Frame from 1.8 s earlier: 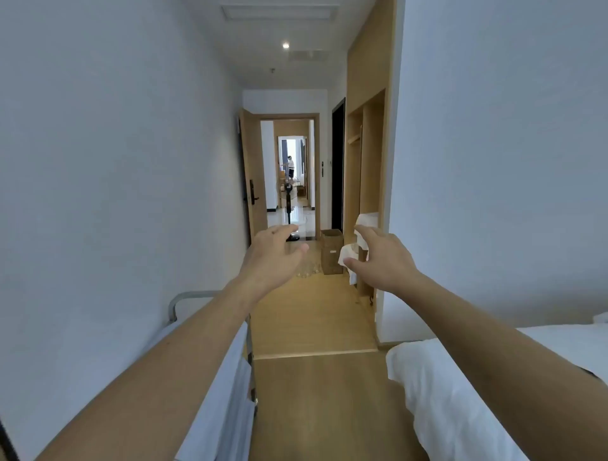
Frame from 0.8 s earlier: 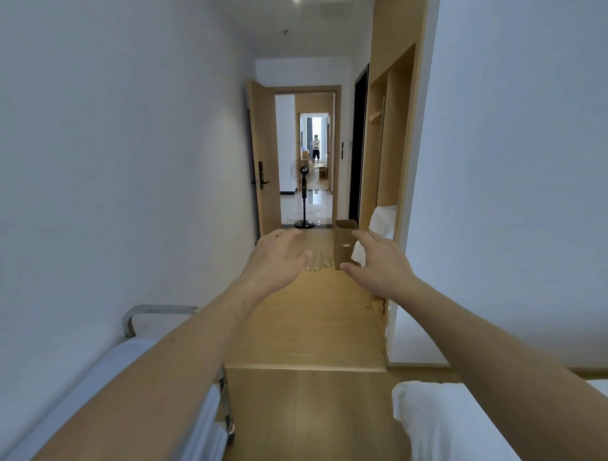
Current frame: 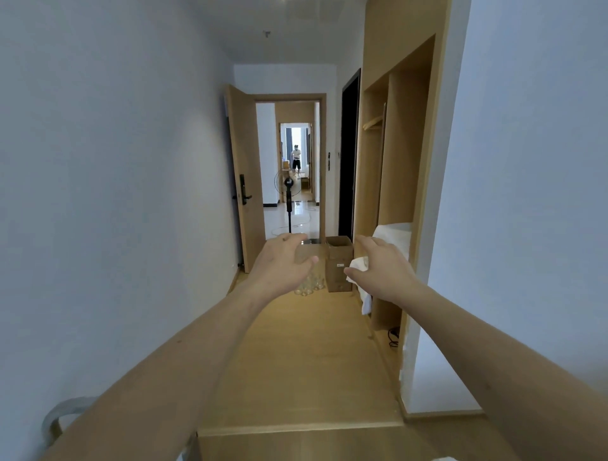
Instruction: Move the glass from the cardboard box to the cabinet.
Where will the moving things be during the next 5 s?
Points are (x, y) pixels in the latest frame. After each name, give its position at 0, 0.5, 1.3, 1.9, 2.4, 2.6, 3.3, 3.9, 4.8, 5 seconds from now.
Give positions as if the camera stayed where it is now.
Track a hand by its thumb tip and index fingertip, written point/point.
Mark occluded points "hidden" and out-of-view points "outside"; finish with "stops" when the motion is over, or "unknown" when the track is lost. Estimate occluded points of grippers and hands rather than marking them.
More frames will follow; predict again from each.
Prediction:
left hand: (314, 255)/(306, 234) (309, 237)/(303, 223) (322, 210)/(316, 200) (303, 194)/(301, 188) (303, 195)/(300, 189) (307, 190)/(304, 184) (318, 189)/(316, 184) (320, 186)/(321, 182) (353, 206)/(356, 204) (358, 211)/(361, 209)
right hand: (345, 267)/(357, 233) (332, 246)/(340, 224) (335, 215)/(340, 200) (315, 200)/(322, 189) (313, 199)/(318, 190) (317, 194)/(321, 185) (325, 192)/(330, 186) (326, 190)/(332, 185) (358, 208)/(367, 207) (364, 212)/(372, 212)

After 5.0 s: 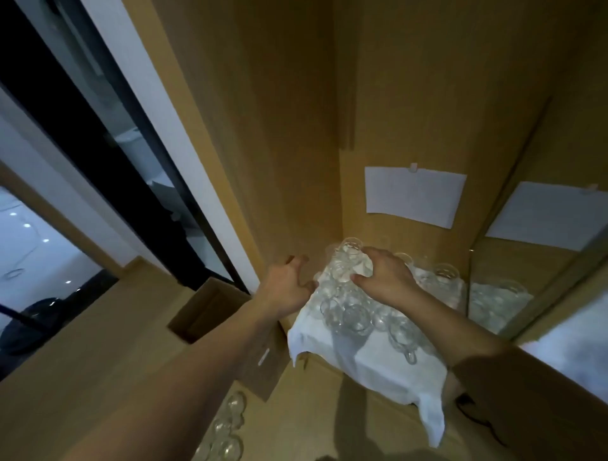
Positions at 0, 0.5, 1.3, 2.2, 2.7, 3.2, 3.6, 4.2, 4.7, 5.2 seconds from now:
tapered clear glass tumbler: hidden (333, 315) (333, 315) (333, 315) (332, 316) (329, 316) (330, 282) (338, 177) (312, 116) (395, 126)
dimpled glass mug with handle: hidden (357, 318) (357, 318) (357, 318) (356, 320) (361, 326) (368, 302) (390, 201) (388, 146) outside
left hand: (317, 278)/(306, 255) (319, 286)/(318, 266) (318, 315)/(318, 294) (331, 321)/(332, 296) (331, 320)/(332, 299) (329, 323)/(331, 300) (332, 291)/(331, 265) (343, 170)/(333, 146) (304, 70)/(316, 53) outside
right hand: (350, 274)/(361, 247) (352, 297)/(372, 282) (345, 326)/(364, 326) (339, 326)/(372, 318) (345, 328)/(369, 317) (349, 335)/(371, 322) (351, 315)/(378, 299) (368, 203)/(417, 184) (358, 122)/(459, 89) outside

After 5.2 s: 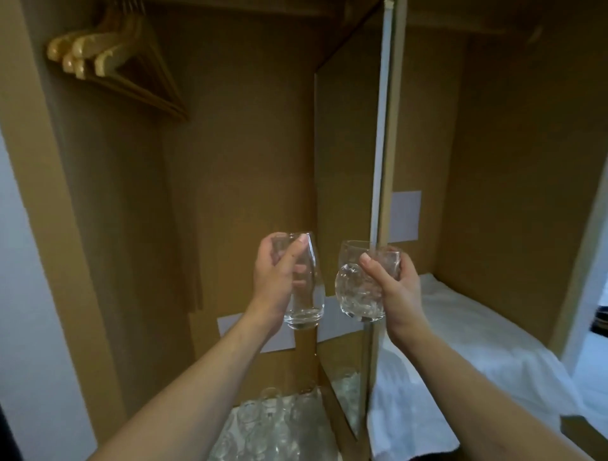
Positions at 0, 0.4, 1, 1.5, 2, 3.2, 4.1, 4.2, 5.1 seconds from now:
tapered clear glass tumbler: (300, 280) (423, 291) (498, 276) (475, 259) (436, 267) (386, 309) (353, 283) (351, 278) (341, 281)
dimpled glass mug with handle: (366, 281) (501, 300) (574, 291) (526, 265) (476, 267) (421, 311) (408, 306) (406, 301) (366, 290)
left hand: (305, 238)/(297, 238) (443, 243)/(420, 245) (514, 234)/(494, 236) (482, 224)/(473, 231) (441, 238)/(430, 243) (411, 303)/(382, 299) (372, 284)/(352, 268) (368, 279)/(352, 265) (353, 278)/(341, 266)
right hand: (361, 262)/(373, 251) (511, 273)/(504, 266) (586, 262)/(576, 263) (527, 241)/(528, 247) (481, 246)/(478, 248) (428, 318)/(423, 302) (417, 316)/(413, 293) (415, 309)/(412, 287) (369, 290)/(362, 268)

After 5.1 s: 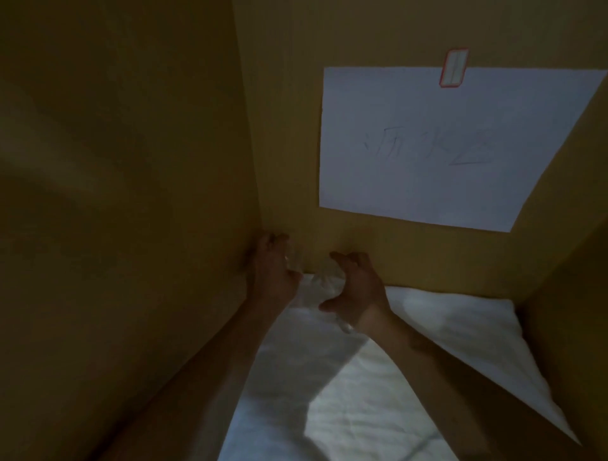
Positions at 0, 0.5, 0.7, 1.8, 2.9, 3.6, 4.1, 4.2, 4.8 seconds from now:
dimpled glass mug with handle: (334, 288) (320, 281) (320, 278) (332, 274) (332, 274) (332, 274) hidden hidden hidden
left hand: (296, 271)/(285, 238) (298, 277)/(283, 238) (301, 272)/(285, 234) (332, 319)/(305, 270) outside outside outside outside outside
right hand: (316, 306)/(331, 251) (308, 301)/(320, 248) (310, 305)/(321, 246) (347, 358)/(374, 291) outside outside outside outside outside

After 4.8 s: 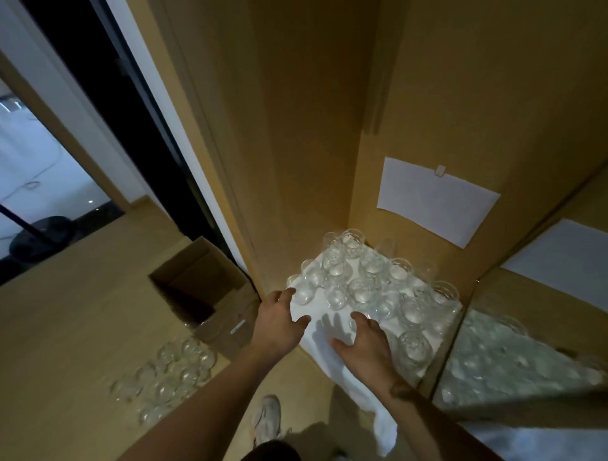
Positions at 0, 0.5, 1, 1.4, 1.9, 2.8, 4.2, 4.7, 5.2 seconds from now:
straight clear drinking glass: (360, 318) (360, 318) (360, 318) (360, 318) (361, 321) (358, 262) (316, 169) (397, 292) hidden
dimpled glass mug with handle: hidden (379, 339) (379, 339) (379, 339) (379, 339) (396, 279) (391, 229) (485, 419) hidden
left hand: (308, 312)/(294, 289) (334, 297)/(329, 275) (351, 320)/(354, 296) (356, 331)/(358, 301) (361, 330)/(363, 302) (369, 274)/(357, 246) (311, 139)/(319, 89) (423, 324)/(439, 192) unknown
right hand: (332, 337)/(353, 312) (346, 317)/(371, 318) (358, 356)/(382, 366) (363, 358)/(383, 366) (367, 357)/(368, 364) (377, 304)/(375, 305) (373, 256)/(396, 292) outside unknown

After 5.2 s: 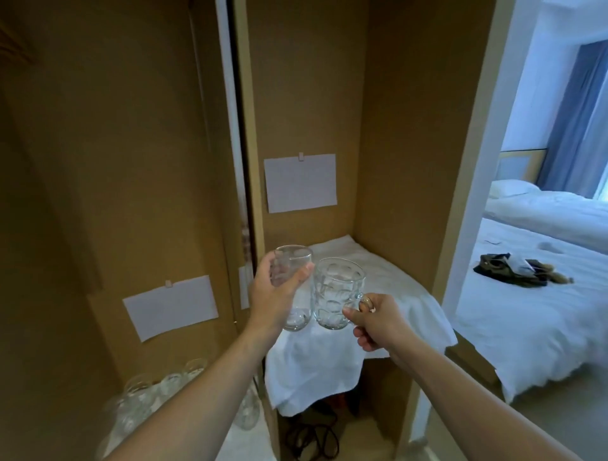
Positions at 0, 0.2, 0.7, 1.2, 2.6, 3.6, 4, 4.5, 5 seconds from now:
straight clear drinking glass: (294, 287) (327, 288) (348, 278) (328, 262) (320, 262) (309, 250) (303, 243) (299, 249) (300, 247)
dimpled glass mug with handle: (337, 294) (370, 295) (392, 285) (369, 267) (342, 260) (337, 250) (322, 246) (310, 248) (303, 250)
left hand: (311, 264)/(287, 251) (345, 265)/(315, 254) (366, 255)/(334, 250) (339, 245)/(320, 244) (330, 257)/(307, 254) (317, 240)/(296, 245) (310, 231)/(289, 237) (304, 237)/(285, 242) (304, 236)/(286, 239)
right hand: (344, 309)/(368, 313) (379, 309)/(404, 313) (401, 296)/(426, 301) (374, 275)/(389, 277) (358, 261)/(356, 268) (340, 258)/(339, 251) (324, 251)/(321, 232) (313, 250)/(299, 234) (304, 252)/(292, 233)

